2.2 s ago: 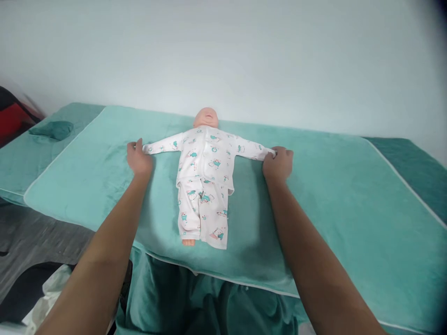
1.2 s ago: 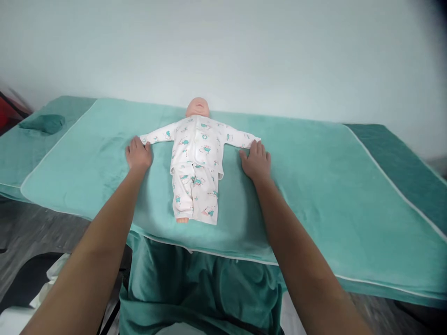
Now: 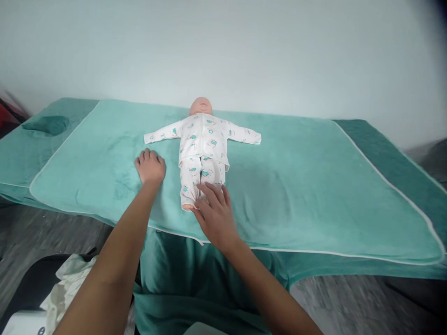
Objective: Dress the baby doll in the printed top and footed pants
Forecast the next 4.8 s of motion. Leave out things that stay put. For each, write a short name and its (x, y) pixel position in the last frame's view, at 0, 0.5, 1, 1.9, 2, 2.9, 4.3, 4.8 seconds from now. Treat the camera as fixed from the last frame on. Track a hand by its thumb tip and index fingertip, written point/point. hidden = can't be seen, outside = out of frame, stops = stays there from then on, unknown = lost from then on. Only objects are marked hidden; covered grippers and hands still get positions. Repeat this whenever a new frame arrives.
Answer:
left hand: (158, 158)/(156, 153) (158, 158)/(156, 153) (158, 158)/(156, 153) (163, 159)/(163, 151) (171, 161)/(174, 151) (177, 159)/(180, 158) (179, 154)/(181, 148) (177, 162)/(181, 155)
right hand: (193, 208)/(194, 210) (194, 210)/(188, 211) (216, 213)/(221, 201) (232, 195)/(232, 197) (233, 170)/(233, 171) (223, 149)/(220, 149) (220, 159)/(221, 151) (223, 168)/(228, 158)

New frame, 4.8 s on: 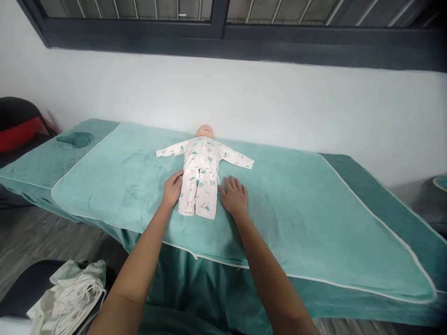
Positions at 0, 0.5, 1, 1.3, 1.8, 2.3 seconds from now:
right hand: (221, 186)/(226, 179) (221, 186)/(226, 178) (222, 186)/(227, 178) (222, 187)/(228, 179) (222, 191)/(227, 184) (222, 199)/(227, 191)

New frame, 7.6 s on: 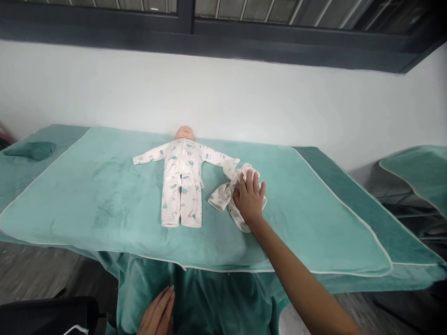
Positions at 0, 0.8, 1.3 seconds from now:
white baby top with teal print: (183, 157) (187, 166) (187, 167)
crumpled cream baby garment: (238, 195) (243, 180) (243, 180)
left hand: (164, 307)/(174, 289) (184, 142)/(187, 139) (184, 143)/(189, 139)
right hand: (237, 189)/(239, 175) (191, 143)/(187, 139) (191, 142)/(186, 139)

